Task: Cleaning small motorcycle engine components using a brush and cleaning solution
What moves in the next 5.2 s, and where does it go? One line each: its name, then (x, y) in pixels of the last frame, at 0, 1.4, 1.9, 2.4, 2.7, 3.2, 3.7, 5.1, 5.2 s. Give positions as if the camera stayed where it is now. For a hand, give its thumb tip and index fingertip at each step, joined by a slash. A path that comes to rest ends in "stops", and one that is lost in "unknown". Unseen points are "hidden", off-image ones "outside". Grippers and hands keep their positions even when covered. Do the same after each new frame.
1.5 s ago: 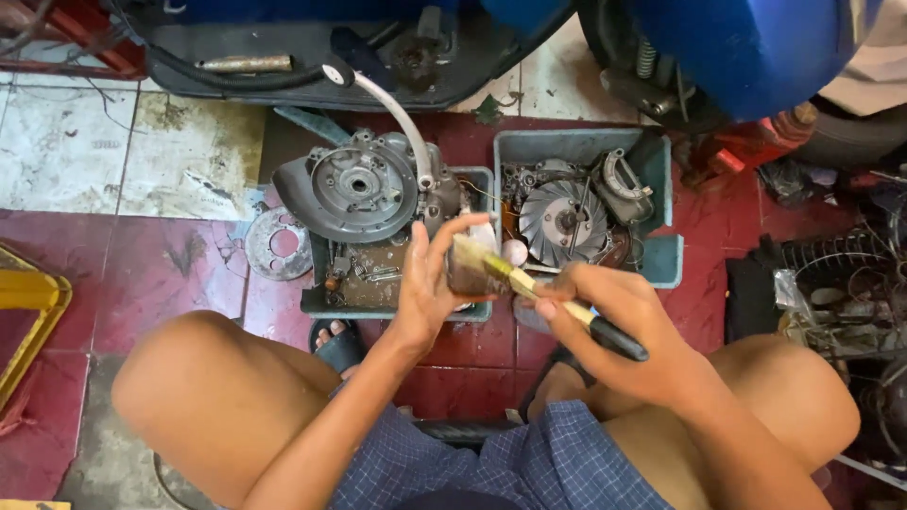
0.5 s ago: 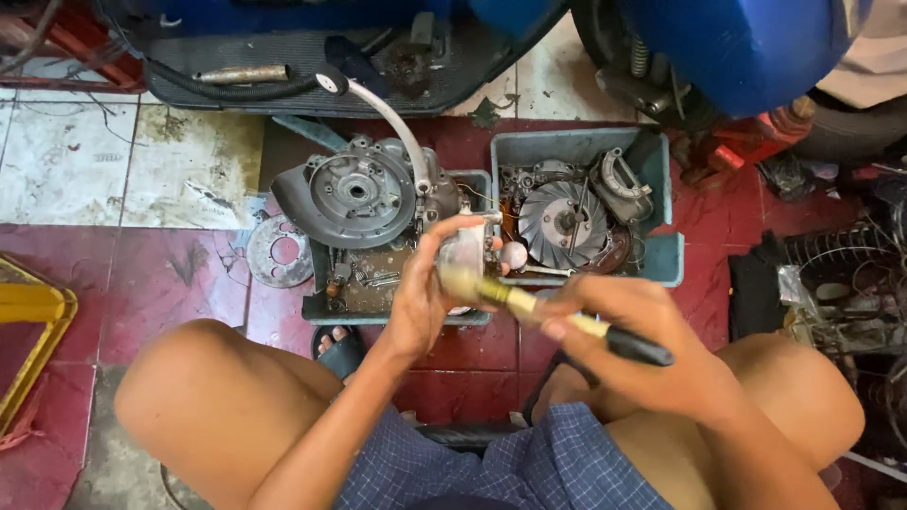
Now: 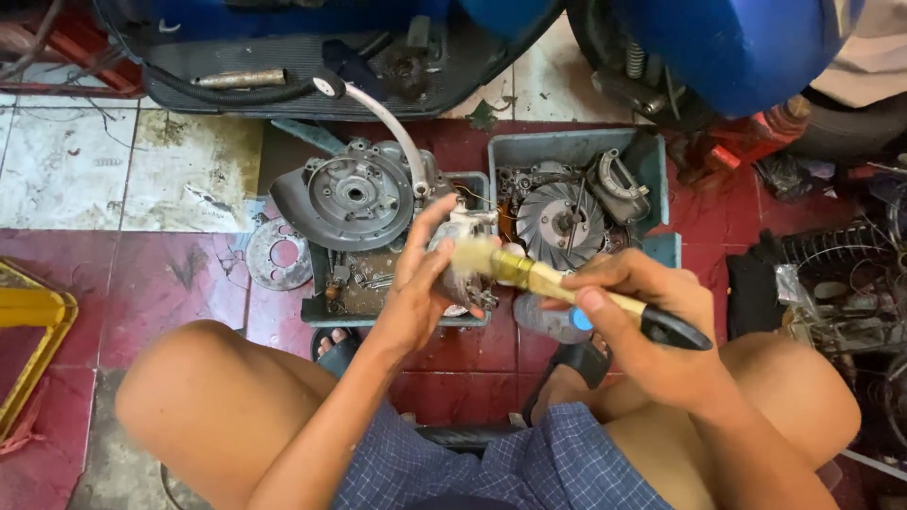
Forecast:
paintbrush with black-tipped handle: (574, 289) (575, 278) (600, 268) (591, 272) (600, 280) (587, 294) (593, 316) (589, 302) (592, 293)
small metal engine housing: (466, 262) (464, 287) (457, 277) (464, 265) (467, 264) (459, 263) (459, 275) stops
left hand: (450, 245)/(456, 200) (461, 281)/(497, 265) (440, 229)/(510, 254) (454, 224)/(519, 242) (457, 224)/(518, 241) (444, 228)/(496, 244) (446, 238)/(504, 259) (440, 282)/(448, 243) (433, 252)/(436, 237)
right hand: (583, 293)/(572, 291) (593, 306)/(571, 286) (610, 253)/(603, 263) (588, 271)/(581, 276) (597, 275)/(603, 289) (575, 297)/(587, 309) (579, 327)/(577, 333) (577, 291)/(574, 315) (573, 282)/(600, 316)

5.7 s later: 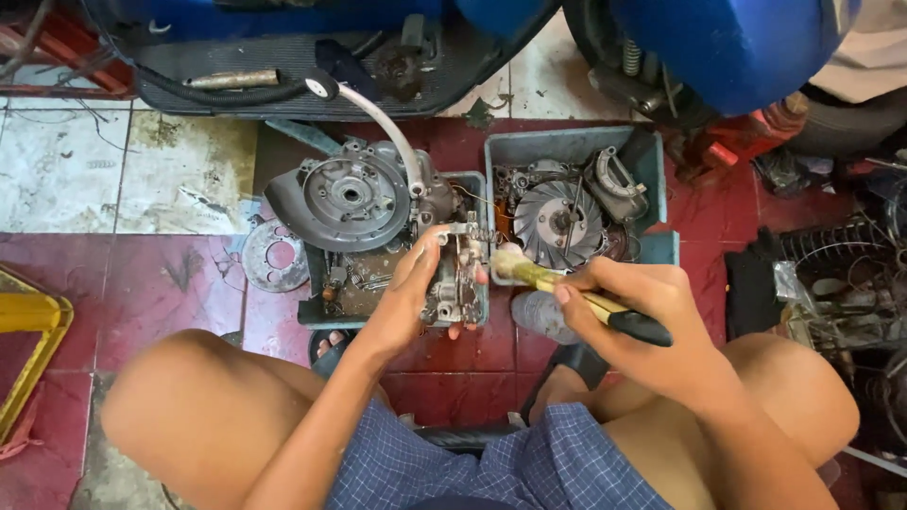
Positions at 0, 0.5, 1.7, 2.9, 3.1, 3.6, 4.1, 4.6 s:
paintbrush with black-tipped handle: (578, 295) (527, 341) (548, 327) (505, 336) (497, 343) (501, 338) (492, 347) (498, 336)
left hand: (434, 238)/(462, 226) (432, 254)/(454, 228) (452, 267)/(462, 215) (447, 264)/(462, 236) (435, 262)/(457, 238) (422, 254)/(455, 236) (419, 250)/(465, 239) (440, 280)/(467, 247)
right hand: (561, 292)/(589, 319) (512, 356)/(519, 337) (526, 319)/(547, 340) (485, 343)/(494, 342) (478, 362)/(502, 356) (487, 346)/(487, 335) (480, 357)/(477, 348) (475, 342)/(505, 356)

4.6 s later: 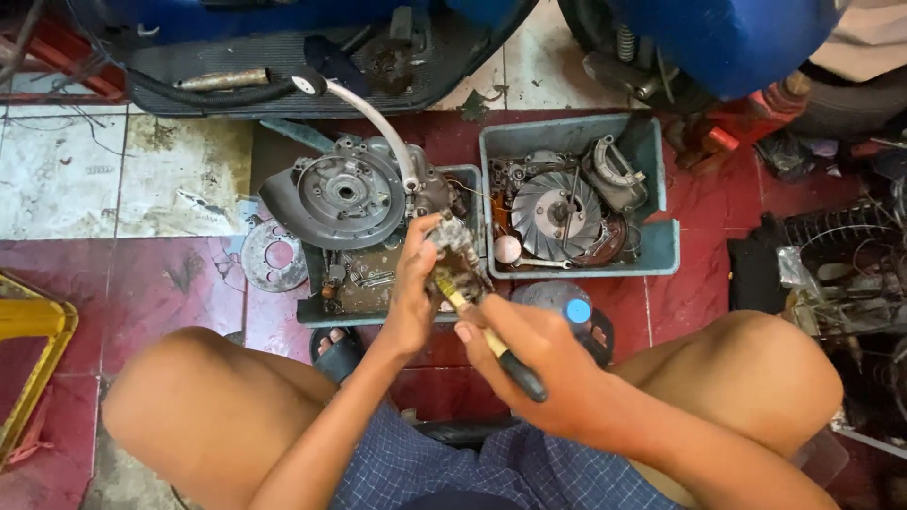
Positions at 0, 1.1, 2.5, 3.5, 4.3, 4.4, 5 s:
paintbrush with black-tipped handle: (485, 329) (485, 328) (525, 296) (496, 310) (511, 288) (501, 302) (508, 294)
small metal engine housing: (456, 259) (443, 249) (437, 247) (448, 251) (443, 258) (444, 253) (436, 241)
left hand: (426, 274)/(456, 240) (424, 249)/(435, 234) (398, 234)/(409, 225) (431, 233)/(440, 234) (416, 231)/(432, 243) (423, 232)/(420, 224) (395, 220)/(405, 211)
right hand: (462, 336)/(492, 348) (469, 334)/(479, 336) (514, 309)/(529, 319) (482, 325)/(494, 329) (500, 290)/(505, 309) (489, 319)/(488, 326) (497, 305)/(499, 315)

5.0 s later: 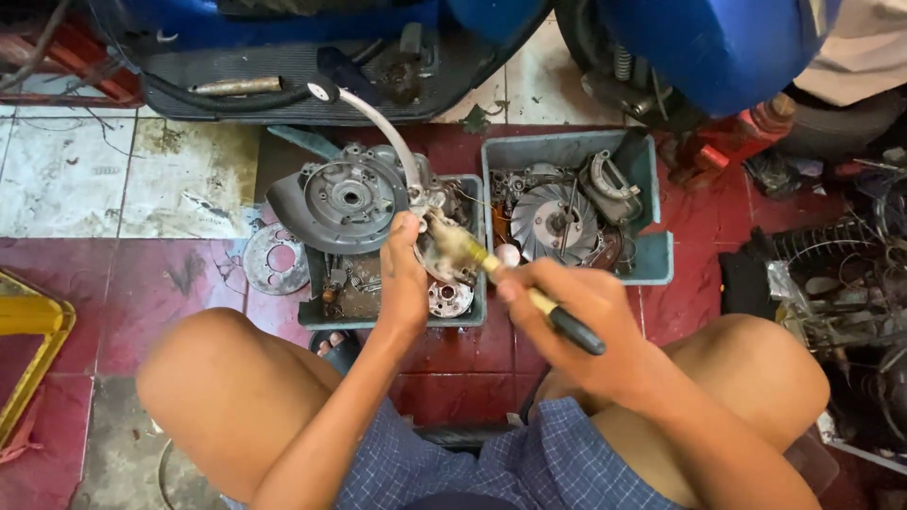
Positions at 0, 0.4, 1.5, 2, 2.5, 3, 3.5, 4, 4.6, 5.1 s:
paintbrush with black-tipped handle: (516, 285) (524, 286) (450, 312) (450, 300) (484, 292) (495, 287) (500, 302) (505, 314) (518, 313) (512, 318)
small metal engine housing: (442, 242) (433, 236) (426, 236) (418, 226) (420, 236) (419, 235) (426, 237) (439, 246) (437, 241) (394, 229)
left hand: (405, 220)/(412, 214) (408, 218)/(438, 202) (384, 224)/(424, 219) (389, 238)/(421, 213) (394, 227)/(405, 231) (384, 214)/(393, 237) (383, 212)/(421, 206) (423, 259)/(413, 232) (419, 260)/(411, 231) (350, 203)/(388, 195)
right hand: (505, 295)/(506, 305) (517, 298)/(516, 311) (439, 327)/(447, 323) (441, 310)/(462, 325) (463, 296)/(471, 306) (486, 301)/(480, 293) (489, 317)/(486, 306) (494, 321)/(503, 324) (499, 317)/(530, 334) (505, 333)/(503, 323)

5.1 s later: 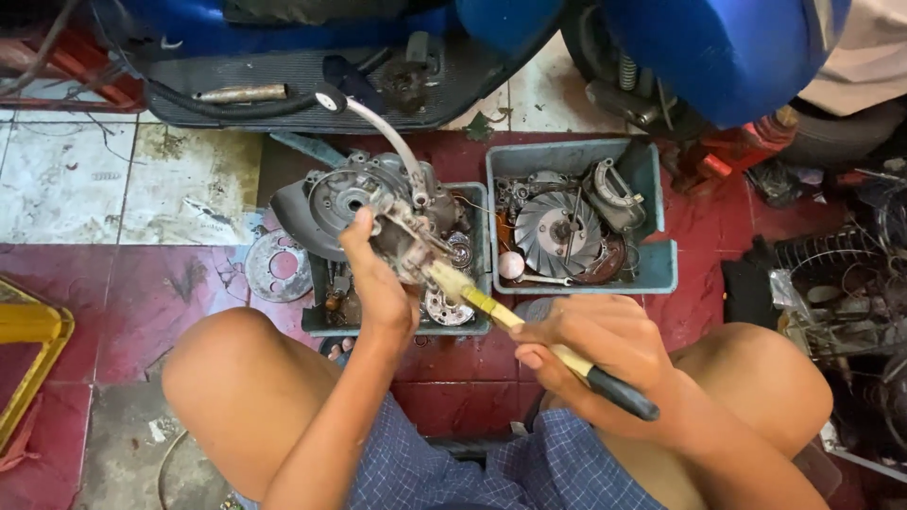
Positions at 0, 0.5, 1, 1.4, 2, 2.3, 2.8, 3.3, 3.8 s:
paintbrush with black-tipped handle: (533, 337) (548, 318) (551, 328) (538, 327) (537, 297) (529, 294) (545, 295) (530, 289) (614, 258)
small metal engine housing: (405, 241) (450, 247) (475, 266) (486, 272) (478, 268) (480, 260) (476, 264) (479, 260) (475, 267)
left hand: (362, 215)/(399, 207) (418, 208)/(468, 225) (464, 218)/(492, 272) (483, 235)/(484, 266) (476, 227)/(489, 251) (475, 223)/(486, 242) (465, 226)/(487, 249) (472, 224)/(488, 245) (472, 227)/(478, 232)
right hand: (526, 353)/(523, 341) (546, 339)/(546, 328) (548, 352)/(536, 340) (533, 339)/(559, 358) (517, 317)/(541, 319) (513, 318)/(534, 320) (537, 308)/(563, 322) (522, 300)/(534, 309) (606, 241)/(625, 272)

